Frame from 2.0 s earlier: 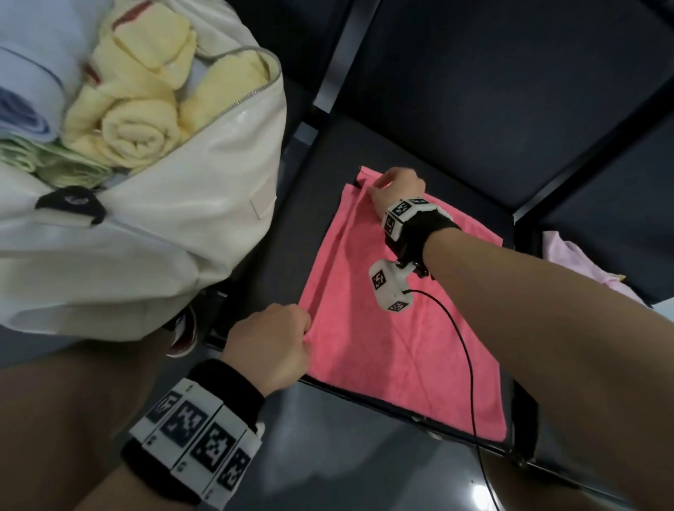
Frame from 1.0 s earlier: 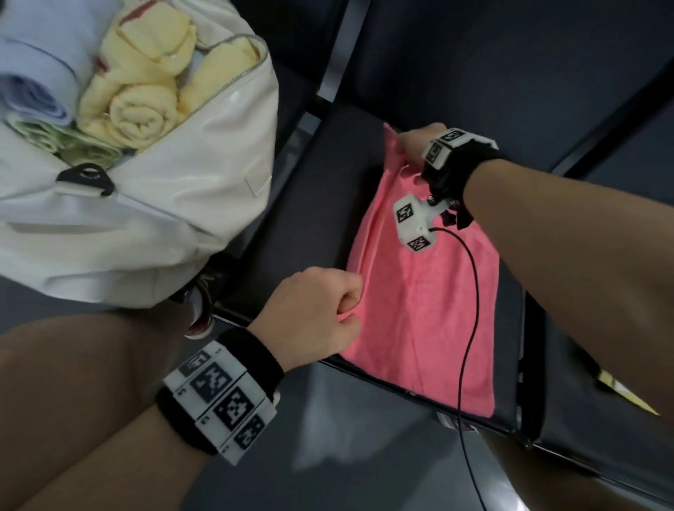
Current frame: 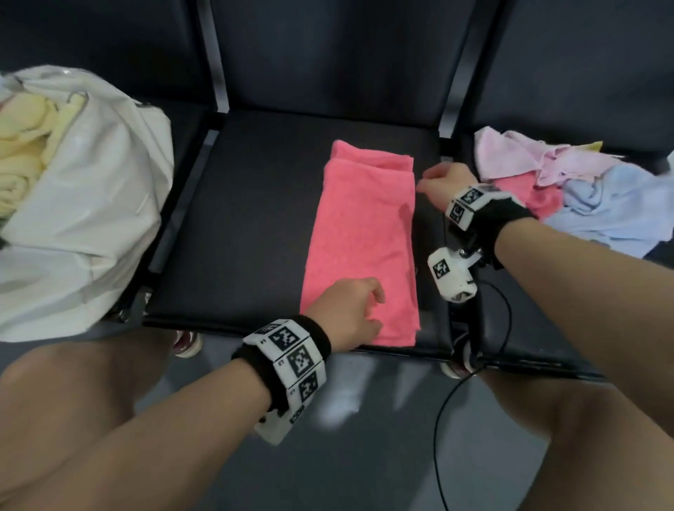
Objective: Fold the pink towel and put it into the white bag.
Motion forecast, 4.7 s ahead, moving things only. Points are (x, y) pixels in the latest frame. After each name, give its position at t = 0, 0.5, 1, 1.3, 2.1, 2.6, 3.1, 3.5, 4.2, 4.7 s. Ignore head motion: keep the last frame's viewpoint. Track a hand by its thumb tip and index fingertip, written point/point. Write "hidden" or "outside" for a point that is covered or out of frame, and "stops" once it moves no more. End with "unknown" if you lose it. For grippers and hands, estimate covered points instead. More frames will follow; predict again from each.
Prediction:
pink towel: (364, 240) (374, 241) (377, 241) (381, 240) (378, 240) (381, 240) (379, 243) (379, 246) (376, 251) (374, 253)
left hand: (374, 320)/(381, 303) (345, 342)/(347, 314) (331, 327)/(330, 320) (327, 320)/(333, 317) (334, 307)/(335, 306) (365, 333)/(363, 319) (355, 309)/(365, 301) (366, 315)/(358, 319) (364, 309)/(362, 313) (370, 331)/(361, 321)
right hand: (413, 191)/(415, 186) (357, 333)/(368, 321) (382, 339)/(379, 324) (388, 307)/(380, 310) (386, 308)/(384, 312) (386, 308)/(379, 312) (380, 329)/(382, 316) (382, 312)/(383, 316) (379, 311)/(376, 309) (378, 308)/(382, 304)

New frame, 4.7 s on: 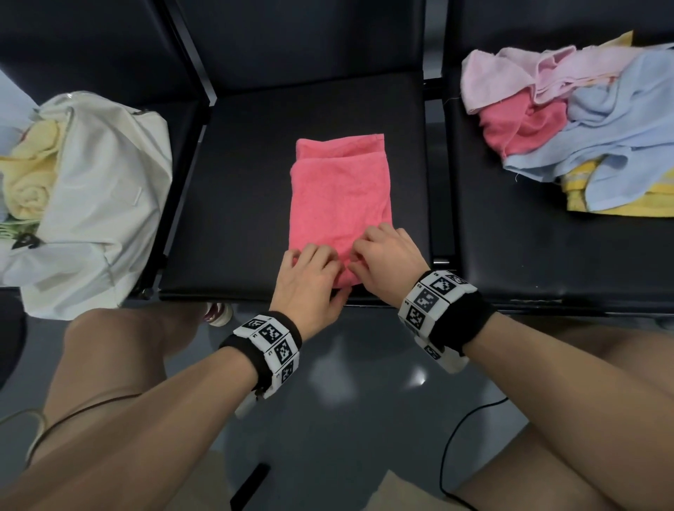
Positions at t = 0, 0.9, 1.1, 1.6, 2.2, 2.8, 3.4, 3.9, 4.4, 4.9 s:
pink towel: (340, 209) (339, 213) (340, 213) (340, 217) (337, 223) (346, 225) (341, 226) (335, 240) (337, 241) (340, 247)
left hand: (346, 285)/(337, 277) (338, 278)/(340, 269) (336, 267)/(341, 256) (340, 275)/(339, 268) (342, 269)/(337, 259) (338, 277)/(334, 260) (331, 283)/(331, 257) (339, 274)/(334, 253) (338, 277)/(329, 260) (336, 284)/(332, 246)
right hand: (348, 261)/(356, 258) (346, 257)/(358, 259) (352, 263)/(357, 251) (354, 256)/(354, 255) (354, 279)/(355, 259) (351, 275)/(360, 248) (349, 264)/(353, 243) (353, 269)/(348, 248) (346, 271)/(346, 240) (346, 254)/(349, 236)

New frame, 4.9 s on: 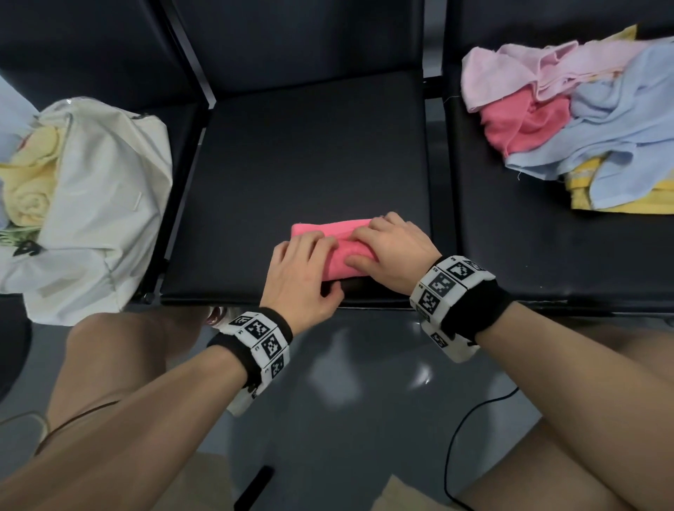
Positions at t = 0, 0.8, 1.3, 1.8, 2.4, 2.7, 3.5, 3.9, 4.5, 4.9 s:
pink towel: (340, 250) (334, 251) (333, 274) (230, 257) outside outside outside (28, 155) (43, 151) (45, 163)
left hand: (337, 287)/(332, 248) (337, 263)/(322, 230) (324, 308)/(321, 261) (243, 266)/(216, 235) outside outside outside (44, 175)/(47, 151) (79, 174)/(80, 156) (7, 127)/outside
right hand: (346, 257)/(350, 239) (357, 278)/(334, 231) (345, 304)/(335, 253) (230, 267)/(227, 207) outside outside (72, 136)/(82, 132) (91, 136)/(100, 133) (25, 144)/(54, 158) outside/(55, 113)

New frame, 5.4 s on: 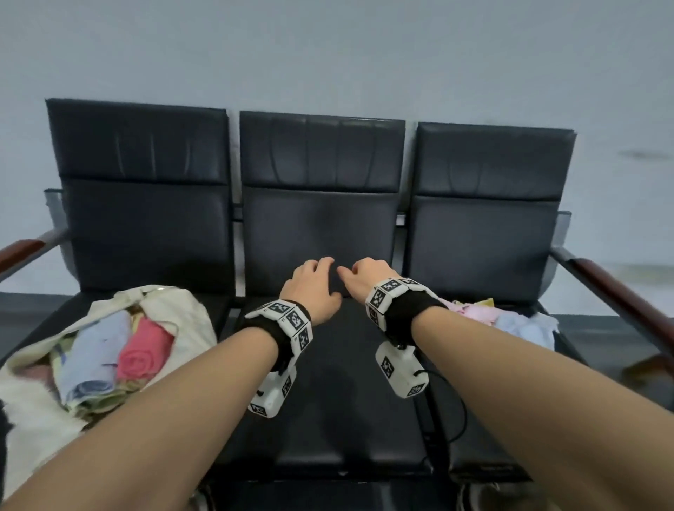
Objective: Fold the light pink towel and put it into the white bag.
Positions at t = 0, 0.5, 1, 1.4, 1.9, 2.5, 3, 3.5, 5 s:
light pink striped towel: (474, 312) (474, 312) (474, 312) (474, 312) (443, 317) (457, 295) (400, 307) (323, 291) (337, 352)
left hand: (341, 292)/(334, 259) (448, 315)/(444, 284) (460, 356)/(458, 333) (452, 356)/(459, 326) (440, 337)/(440, 333) (453, 262)/(460, 259) (430, 169)/(447, 166) (333, 159)/(313, 159) (326, 251)/(321, 262)
right hand: (344, 267)/(355, 285) (474, 295)/(468, 301) (504, 359)/(503, 341) (487, 347)/(484, 324) (459, 354)/(462, 338) (470, 300)/(486, 266) (419, 258)/(420, 238) (359, 208)/(368, 213) (313, 197)/(318, 208)

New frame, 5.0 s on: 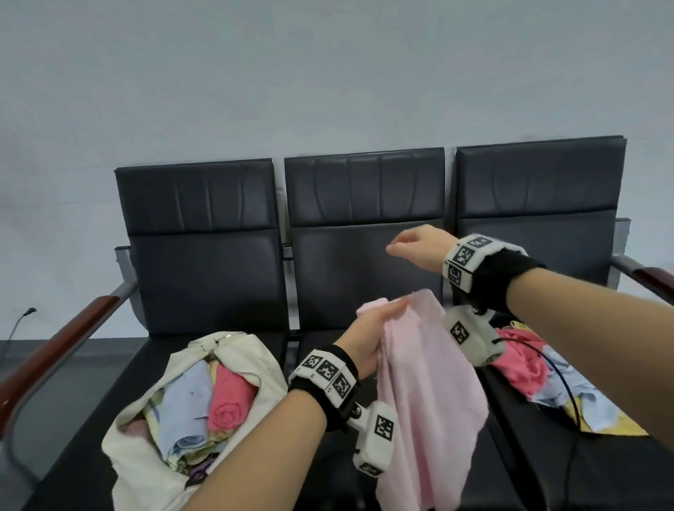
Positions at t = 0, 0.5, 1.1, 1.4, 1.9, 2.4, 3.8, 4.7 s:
light pink striped towel: (427, 400) (399, 347) (407, 368) (401, 388) (421, 363) (417, 367) (433, 386) (396, 360)
left hand: (411, 304)/(405, 314) (387, 291)/(403, 298) (378, 287)/(400, 294) (373, 303)/(366, 306) (350, 330)/(347, 349) (321, 302)/(327, 311) (316, 321)/(318, 313) (303, 300)/(303, 295)
right hand: (389, 250)/(393, 258) (433, 350)/(413, 349) (409, 362)/(422, 365) (433, 331)/(431, 340) (452, 264)/(455, 271) (477, 268)/(485, 284) (537, 313)/(536, 312) (479, 275)/(480, 279)

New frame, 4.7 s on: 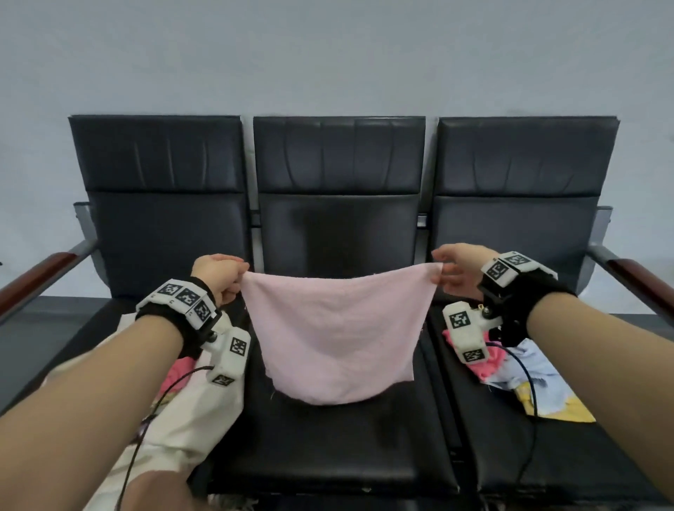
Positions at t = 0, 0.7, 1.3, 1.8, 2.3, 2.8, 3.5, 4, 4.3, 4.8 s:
light pink striped towel: (337, 335) (340, 335) (343, 394) (329, 397) (324, 397) (316, 402) (342, 389) (366, 379) (386, 390) (370, 389)
left hand: (246, 267)/(247, 262) (255, 329)/(262, 326) (259, 435)/(253, 427) (264, 433)/(257, 440) (272, 418)/(268, 419) (271, 419)/(260, 420) (319, 405)/(314, 406) (380, 413)/(380, 404) (394, 426)/(397, 405) (362, 445)/(367, 429)
right hand: (432, 253)/(433, 257) (426, 302)/(421, 318) (417, 412)/(419, 417) (311, 347)/(317, 348) (279, 339)/(292, 338) (280, 336)/(286, 337) (315, 313)/(313, 317) (385, 314)/(381, 317) (401, 330)/(401, 334) (379, 396)/(378, 397)

